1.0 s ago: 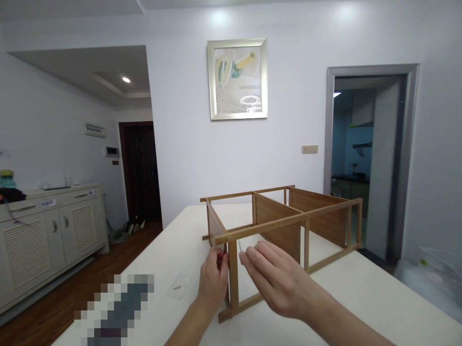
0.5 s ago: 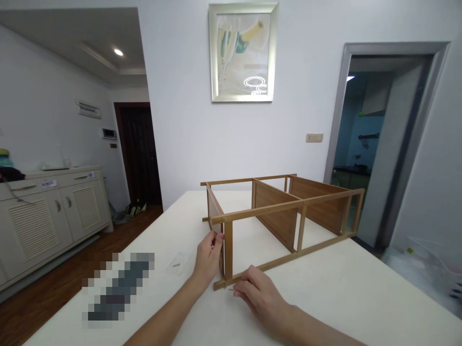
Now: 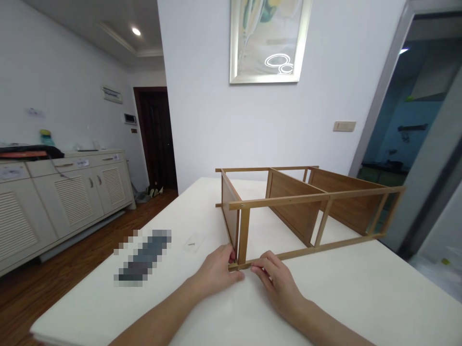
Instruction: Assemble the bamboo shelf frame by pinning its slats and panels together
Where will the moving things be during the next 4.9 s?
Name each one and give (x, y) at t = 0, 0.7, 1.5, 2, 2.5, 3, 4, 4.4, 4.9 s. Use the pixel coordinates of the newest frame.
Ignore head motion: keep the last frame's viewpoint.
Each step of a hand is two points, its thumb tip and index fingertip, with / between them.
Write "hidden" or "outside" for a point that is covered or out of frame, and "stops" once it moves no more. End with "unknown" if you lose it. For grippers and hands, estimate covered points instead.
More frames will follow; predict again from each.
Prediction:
small metal hex key: (249, 267) (252, 264) (247, 266) (235, 275) (234, 265) stops
left hand: (240, 273)/(235, 262) (232, 267)/(231, 268) (223, 240)/(220, 245) (224, 254)/(219, 245) (230, 258)/(219, 249) (233, 258)/(218, 252) (232, 256)/(217, 253) (234, 256)/(219, 249) (235, 257)/(223, 249)
right hand: (256, 266)/(253, 270) (260, 264)/(258, 267) (258, 267)/(256, 270) (242, 285)/(245, 292) (239, 275)/(244, 285) (241, 274)/(243, 280) (242, 274)/(245, 283) (241, 276)/(240, 277) (240, 270)/(241, 273)

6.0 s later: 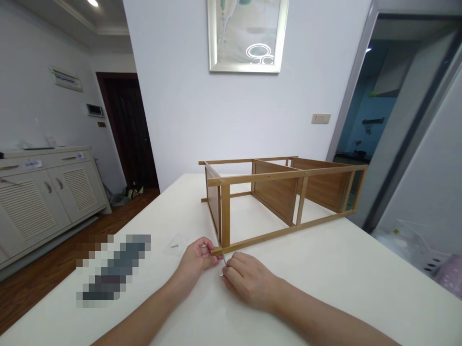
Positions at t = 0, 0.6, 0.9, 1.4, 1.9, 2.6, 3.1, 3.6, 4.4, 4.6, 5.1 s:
right hand: (226, 275)/(227, 279) (231, 273)/(229, 272) (230, 270)/(234, 274) (227, 273)/(225, 268) (233, 273)/(223, 271) (235, 268)/(232, 265) (235, 270)/(229, 273) (230, 277)/(224, 276) (235, 271)/(223, 268) (230, 273)/(227, 271) (227, 274)/(231, 281)

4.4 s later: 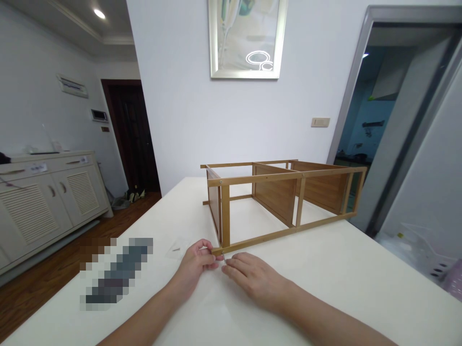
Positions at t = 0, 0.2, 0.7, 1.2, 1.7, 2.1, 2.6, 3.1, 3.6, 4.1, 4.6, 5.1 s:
small metal hex key: (224, 260) (226, 263) (226, 265) (227, 263) (227, 265) (226, 266) (226, 268) (226, 270) (225, 269) (225, 267) (222, 269) (216, 283)
left hand: (217, 258)/(211, 248) (217, 260)/(211, 250) (218, 261)/(212, 251) (219, 262)/(213, 253) (221, 263)/(214, 255) (220, 264)/(215, 255) (221, 261)/(214, 253) (224, 261)/(215, 255) (223, 262)/(216, 255) (224, 261)/(215, 255) (217, 260)/(213, 253) (217, 266)/(217, 257)
right hand: (235, 273)/(224, 270) (231, 275)/(227, 274) (228, 277)/(232, 284) (228, 277)/(228, 282) (230, 279)/(223, 276) (235, 278)/(223, 273) (230, 272)/(226, 275) (231, 275)/(225, 273) (232, 278)/(223, 273) (232, 277)/(222, 272) (222, 284)/(220, 288) (218, 300)/(214, 299)

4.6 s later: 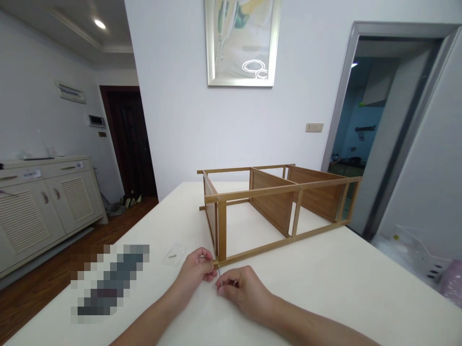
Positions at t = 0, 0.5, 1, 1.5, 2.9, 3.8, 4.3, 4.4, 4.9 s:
bamboo shelf frame: (271, 202) (271, 203) (271, 204) (270, 205) (253, 201) (259, 200) (262, 201) stops
small metal hex key: (219, 275) (213, 290) (221, 276) (232, 263) (204, 209) (211, 209) (213, 209) (213, 209) (209, 215)
left hand: (214, 266)/(210, 259) (215, 272)/(214, 263) (210, 270)/(214, 266) (201, 273)/(208, 270) (208, 209)/(208, 202) (209, 210)/(208, 202) (208, 208)/(207, 203) (208, 208)/(207, 203) (212, 221)/(199, 206)
right hand: (220, 291)/(217, 295) (215, 307)/(211, 306) (218, 292)/(215, 297) (236, 272)/(227, 256) (215, 212)/(204, 210) (220, 208)/(210, 202) (222, 211)/(218, 211) (223, 211)/(218, 210) (224, 214)/(214, 215)

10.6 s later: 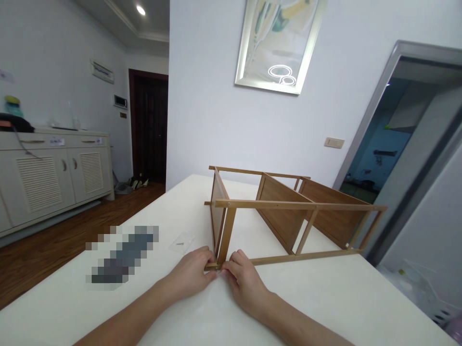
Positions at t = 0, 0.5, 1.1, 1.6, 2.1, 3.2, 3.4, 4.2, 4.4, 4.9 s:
bamboo shelf frame: (279, 211) (280, 212) (280, 212) (281, 212) (271, 211) (269, 217) stops
small metal hex key: (219, 271) (220, 273) (222, 273) (217, 273) (243, 262) (279, 276) (280, 274) (276, 278) stops
left hand: (213, 271)/(212, 267) (212, 273)/(211, 267) (217, 270)/(212, 270) (210, 263)/(211, 270) (182, 251)/(188, 255) (247, 264)/(251, 263) (260, 270)/(263, 265) (267, 279)/(267, 271) stops
right hand: (227, 268)/(222, 275) (227, 270)/(225, 275) (230, 272)/(230, 282) (226, 275)/(226, 281) (253, 264)/(250, 270) (289, 280)/(285, 282) (290, 280)/(284, 281) (290, 281)/(283, 285) (288, 280)/(281, 284) (286, 280)/(280, 285)

